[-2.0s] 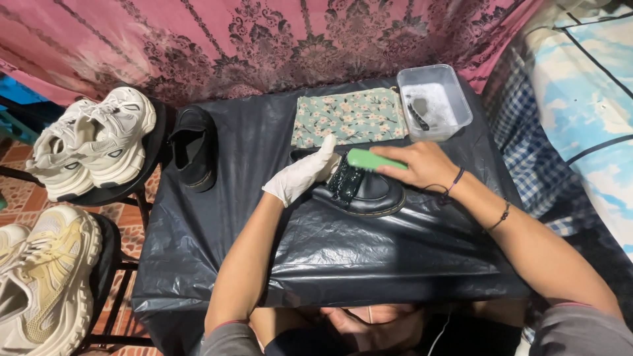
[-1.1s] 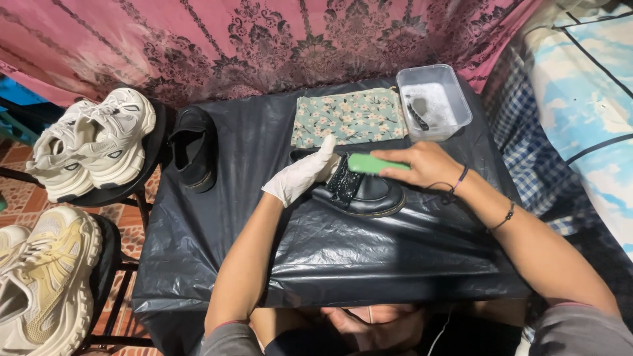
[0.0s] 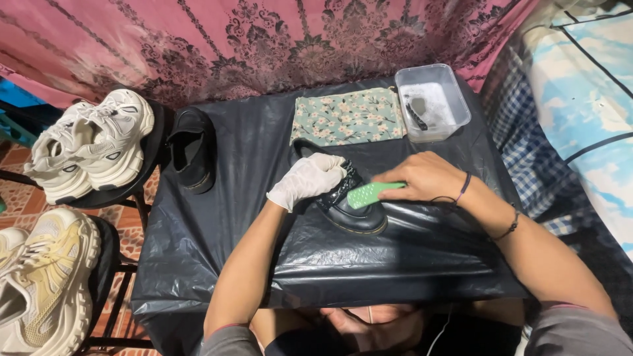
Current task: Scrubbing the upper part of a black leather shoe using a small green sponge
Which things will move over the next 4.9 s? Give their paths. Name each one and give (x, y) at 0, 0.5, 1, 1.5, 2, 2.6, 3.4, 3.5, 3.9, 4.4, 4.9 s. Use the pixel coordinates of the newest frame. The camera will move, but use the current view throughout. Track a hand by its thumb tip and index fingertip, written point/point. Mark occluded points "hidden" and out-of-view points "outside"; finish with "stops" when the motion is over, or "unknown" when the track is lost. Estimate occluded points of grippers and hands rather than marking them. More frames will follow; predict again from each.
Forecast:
green scrub brush: (374, 192) (358, 188) (365, 202) (373, 197) (361, 196) (374, 194) (357, 190) (362, 199) (371, 195) (370, 185) (371, 195)
left hand: (343, 174)/(347, 173) (348, 164)/(344, 177) (349, 160)/(345, 176) (350, 160)/(345, 176) (349, 159)/(344, 177) (350, 161)/(344, 176) (350, 160)/(344, 177) (351, 160)/(343, 178) (351, 162)/(346, 177) (352, 164)/(349, 172) (354, 167)/(349, 172)
right hand: (383, 194)/(370, 177) (368, 197)/(352, 188) (374, 205)/(364, 202) (377, 201)/(371, 197) (366, 204)/(360, 195) (378, 198)/(371, 192) (363, 195)/(349, 187) (365, 197)/(356, 193) (372, 196)/(365, 190) (365, 180)/(374, 176) (361, 183)/(381, 182)

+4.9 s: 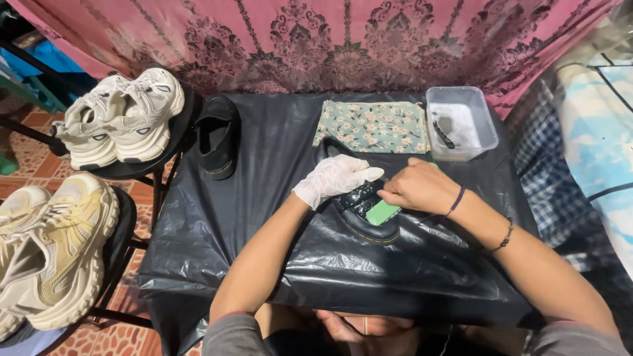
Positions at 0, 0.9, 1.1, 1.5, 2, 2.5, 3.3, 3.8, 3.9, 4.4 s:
green scrub brush: (389, 207) (389, 190) (384, 204) (384, 196) (377, 186) (377, 196) (394, 207) (399, 189) (398, 194) (407, 183)
left hand: (378, 177)/(371, 181) (375, 171)/(369, 181) (376, 170)/(369, 181) (378, 171)/(370, 181) (375, 167)/(371, 182) (375, 155)/(367, 174) (373, 157)/(367, 175) (375, 157)/(368, 175) (374, 157)/(368, 175) (373, 176)/(366, 183)
right hand: (381, 194)/(401, 196) (384, 176)/(402, 183) (379, 187)/(397, 193) (378, 181)/(395, 184) (375, 176)/(389, 181) (378, 183)/(393, 186) (390, 189)/(409, 193) (396, 175)/(414, 182) (394, 182)/(413, 187) (404, 169)/(421, 168)

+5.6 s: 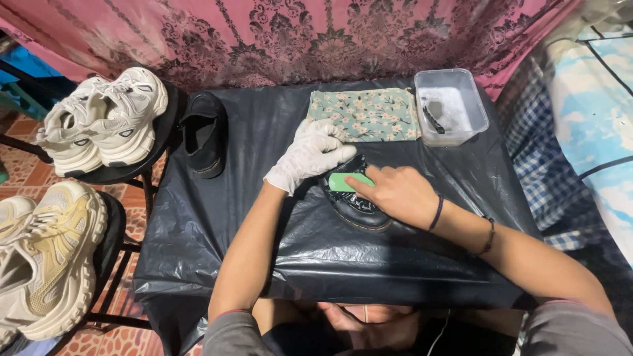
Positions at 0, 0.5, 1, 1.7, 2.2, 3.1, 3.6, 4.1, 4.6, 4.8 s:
green scrub brush: (357, 183) (365, 208) (374, 213) (354, 212) (359, 212) (397, 210) (402, 212) (362, 202) (362, 204) (400, 210)
left hand: (352, 152)/(339, 159) (355, 179)/(345, 175) stops
right hand: (359, 195)/(354, 182) (367, 216)/(358, 205) (378, 221)/(373, 211) (370, 219)/(355, 213) (374, 219)/(361, 215) (411, 214)/(392, 215) (415, 213)/(395, 217) (375, 209)/(358, 208) (372, 213)/(356, 210) (410, 213)/(395, 212)

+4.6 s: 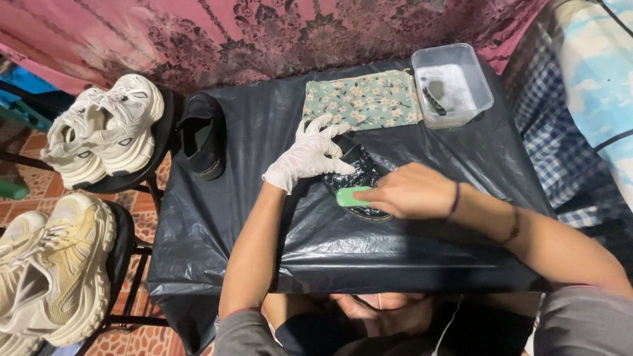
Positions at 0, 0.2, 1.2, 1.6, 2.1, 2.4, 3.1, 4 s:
green scrub brush: (363, 196) (402, 199) (380, 163) (368, 185) (362, 168) (355, 175) (351, 157) (347, 165)
black leather loafer: (350, 172) (350, 174) (343, 168) (338, 165) (334, 165) (330, 162) stops
left hand: (355, 173)/(345, 167) (354, 174)/(345, 167) (353, 134)/(353, 147) (343, 133)/(349, 136) (336, 127)/(331, 146) (335, 122)/(331, 143) (326, 122)/(322, 139) (328, 121)/(328, 141)
right hand: (373, 205)/(357, 202) (412, 202)/(397, 201) (389, 160)/(379, 159) (380, 184)/(358, 176) (373, 179)/(354, 164) (368, 185)/(347, 169) (364, 169)/(345, 152) (360, 180)/(342, 161)

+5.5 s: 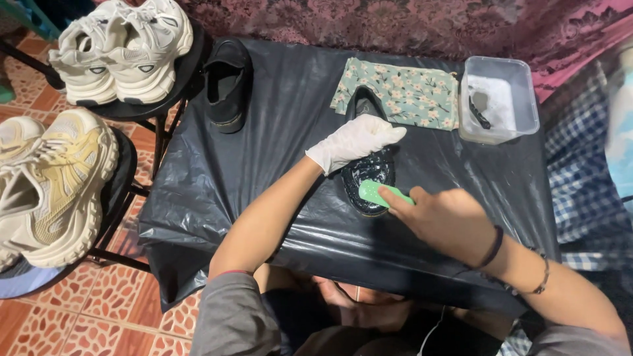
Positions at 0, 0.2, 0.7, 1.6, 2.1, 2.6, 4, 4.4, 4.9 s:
green scrub brush: (386, 196) (393, 185) (395, 198) (398, 181) (392, 188) (407, 178) (375, 201) (380, 214) (383, 218)
left hand: (401, 137)/(391, 147) (405, 144)/(389, 151) (401, 148)/(377, 147) (405, 149)/(379, 152) (405, 148)/(379, 150) (398, 125)/(383, 144) (395, 143)/(375, 154) stops
right hand: (399, 212)/(387, 195) (402, 204)/(391, 187) (406, 208)/(390, 191) (402, 196)/(385, 182) (404, 195)/(386, 183) (413, 189)/(396, 176) (388, 215)/(372, 203) (395, 229)/(381, 217) (402, 231)/(390, 221)

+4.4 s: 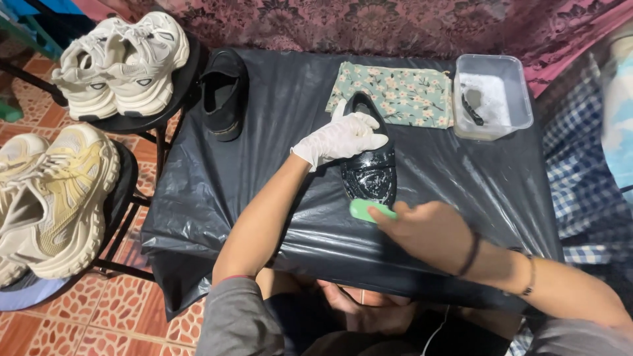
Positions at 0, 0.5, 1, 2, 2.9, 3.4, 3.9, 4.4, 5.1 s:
green scrub brush: (376, 213) (379, 215) (369, 199) (357, 196) (392, 220) (391, 176) (381, 173) (378, 162) (367, 163)
black leather loafer: (367, 154) (370, 154) (369, 154) (372, 154) (375, 154) (369, 144) (361, 136) (355, 129) (350, 125)
left hand: (387, 141)/(369, 152) (388, 141)/(369, 153) (391, 144)/(375, 152) (399, 160)/(388, 152) (396, 161)/(388, 150) (378, 125)/(378, 125) (373, 117)/(375, 121) (369, 99)/(373, 105) (356, 90)/(367, 100)
right hand: (392, 226)/(378, 215) (399, 228)/(386, 219) (379, 205)/(368, 197) (375, 209)/(356, 196) (406, 235)/(397, 226) (427, 186)/(393, 178) (401, 193)/(378, 176) (398, 183)/(375, 167) (384, 175)/(368, 158)

